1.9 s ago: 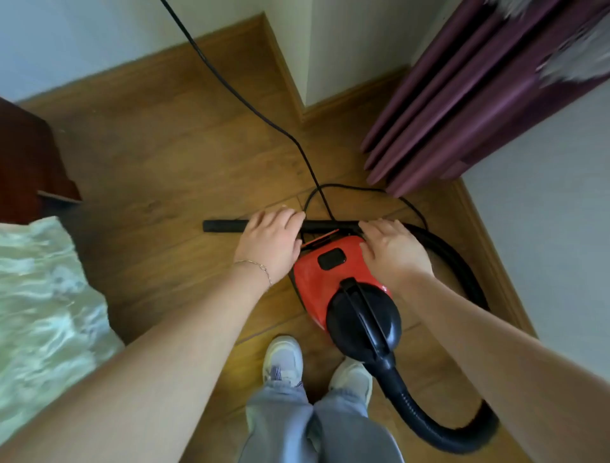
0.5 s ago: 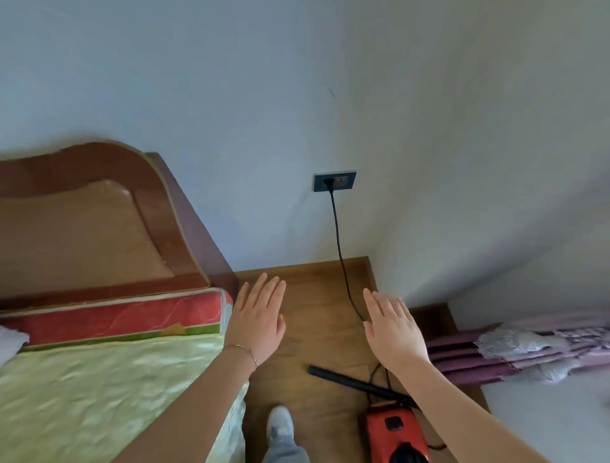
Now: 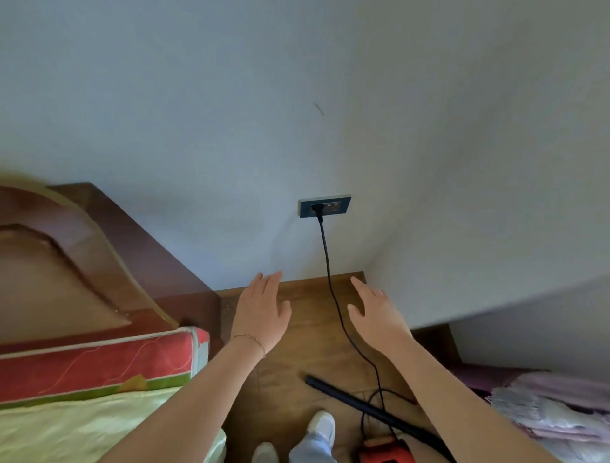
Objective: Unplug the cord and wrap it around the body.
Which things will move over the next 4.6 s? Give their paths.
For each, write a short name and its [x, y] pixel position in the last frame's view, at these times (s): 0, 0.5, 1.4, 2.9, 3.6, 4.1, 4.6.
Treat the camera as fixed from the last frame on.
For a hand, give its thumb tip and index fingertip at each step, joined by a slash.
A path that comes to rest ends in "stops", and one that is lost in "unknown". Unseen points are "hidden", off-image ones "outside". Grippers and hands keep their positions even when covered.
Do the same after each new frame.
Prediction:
black power cord with plug: [338, 310] [332, 288] [337, 296] [354, 321] [403, 432] outside outside
left hand: [287, 294]/[281, 266] [315, 218]/[322, 223] [318, 215]/[326, 221] [352, 255]/[359, 263] [395, 362]/[400, 381] [424, 454]/[426, 462] outside
right hand: [348, 302]/[352, 273] [323, 243]/[325, 237] [331, 246]/[324, 256] [355, 327]/[348, 334] outside outside outside

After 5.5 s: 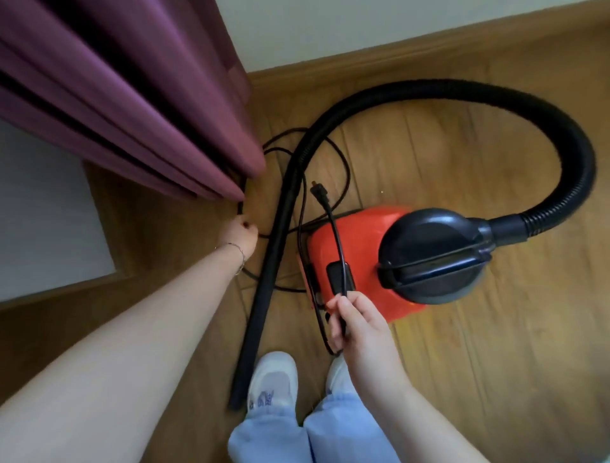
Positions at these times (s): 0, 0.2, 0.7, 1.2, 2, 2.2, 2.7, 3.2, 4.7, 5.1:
black power cord with plug: [310, 234] [307, 231] [303, 227] [307, 226] [338, 222] [372, 234] [399, 246] [451, 219] [408, 256] [403, 263]
black vacuum tube with hose: [264, 291] [264, 291] [264, 291] [264, 291] [283, 297] [290, 311] [295, 319] [318, 316] [290, 312] [285, 299]
left hand: [251, 223]/[248, 215] [256, 206]/[244, 202] [245, 211]/[244, 213] [247, 209]/[230, 209] [322, 231]/[335, 233] [346, 269]/[356, 252] [375, 297]/[387, 274] [421, 289]/[440, 260] [282, 310]/[297, 310] [286, 303]/[302, 302]
right hand: [340, 299]/[330, 310] [332, 283]/[323, 292] [336, 278]/[325, 286] [341, 273]/[333, 280] [369, 264]/[359, 248] [385, 268]/[375, 250] [405, 287]/[396, 273] [441, 270]/[441, 267] [427, 257]/[415, 260] [426, 257]/[415, 261]

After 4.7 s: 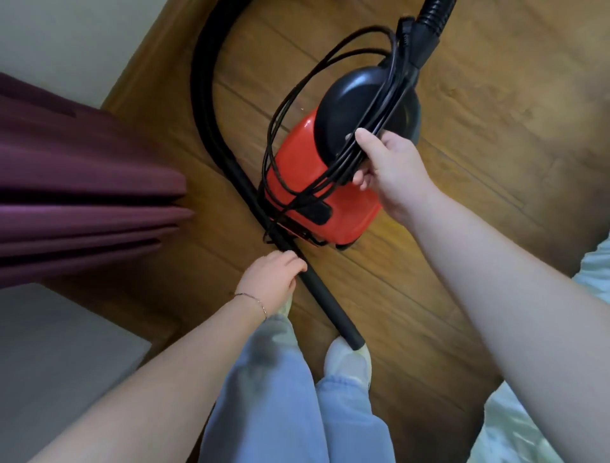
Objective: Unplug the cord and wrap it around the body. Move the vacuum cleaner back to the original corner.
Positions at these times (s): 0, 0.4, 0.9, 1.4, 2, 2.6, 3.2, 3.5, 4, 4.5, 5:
red and black vacuum cleaner: [341, 158] [341, 157] [346, 171] [419, 176] hidden hidden hidden hidden hidden hidden hidden
black power cord with plug: [341, 143] [342, 152] [355, 151] [466, 105] hidden hidden hidden hidden hidden hidden hidden
black vacuum tube with hose: [300, 267] [297, 261] [299, 272] [443, 246] hidden hidden hidden hidden hidden hidden hidden
left hand: [291, 271]/[305, 262] [299, 264]/[312, 253] [291, 285]/[310, 257] [386, 260]/[369, 211] unknown
right hand: [357, 130]/[348, 141] [356, 130]/[349, 142] [367, 149]/[355, 146] [484, 127]/[467, 131] unknown

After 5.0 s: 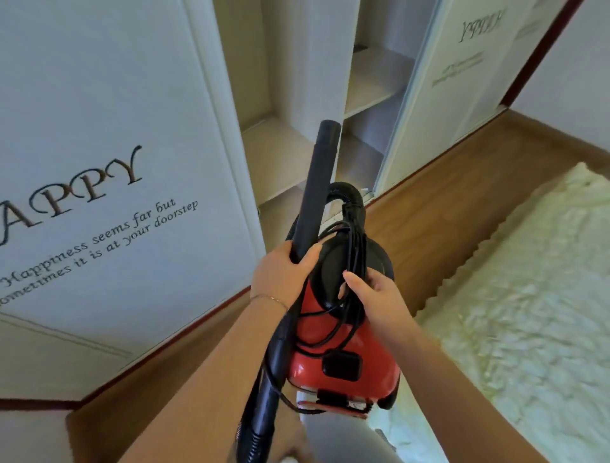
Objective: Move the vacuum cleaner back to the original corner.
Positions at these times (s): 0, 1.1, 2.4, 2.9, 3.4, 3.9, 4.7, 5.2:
red and black vacuum cleaner: [345, 329] [468, 111] [608, 57] outside outside outside outside outside
black power cord with plug: [343, 291] [476, 98] outside outside outside outside outside outside
black vacuum tube with hose: [296, 279] [457, 82] [597, 44] outside outside outside outside outside
left hand: [319, 244]/[306, 260] [477, 75]/[477, 58] outside outside outside outside outside outside
right hand: [343, 271]/[340, 289] [481, 90]/[475, 93] outside outside outside outside outside outside

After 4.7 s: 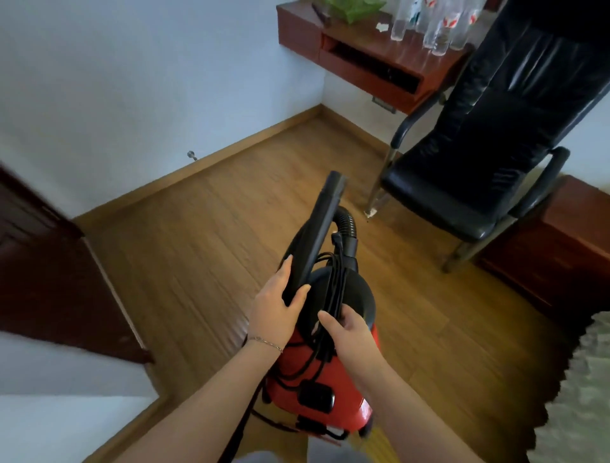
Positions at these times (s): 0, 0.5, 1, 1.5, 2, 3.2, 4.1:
red and black vacuum cleaner: [322, 355] [301, 205] [246, 119] [222, 93] [199, 93] [201, 151] [204, 162]
black power cord with plug: [326, 313] [295, 183] [240, 106] [217, 80] [191, 84] [203, 145] [206, 156]
black vacuum tube with hose: [291, 296] [267, 180] [218, 104] [200, 71] [190, 75] [201, 141] [204, 155]
left hand: [306, 284]/[289, 250] [276, 169]/[260, 152] [223, 99]/[207, 84] [205, 72]/[193, 57] [192, 77]/[186, 65] [199, 145]/[200, 138] [204, 156]/[207, 148]
right hand: [319, 310]/[315, 303] [290, 179]/[286, 181] [235, 104]/[231, 105] [212, 80]/[209, 83] [194, 84]/[194, 87] [201, 148]/[200, 148] [203, 158]/[203, 158]

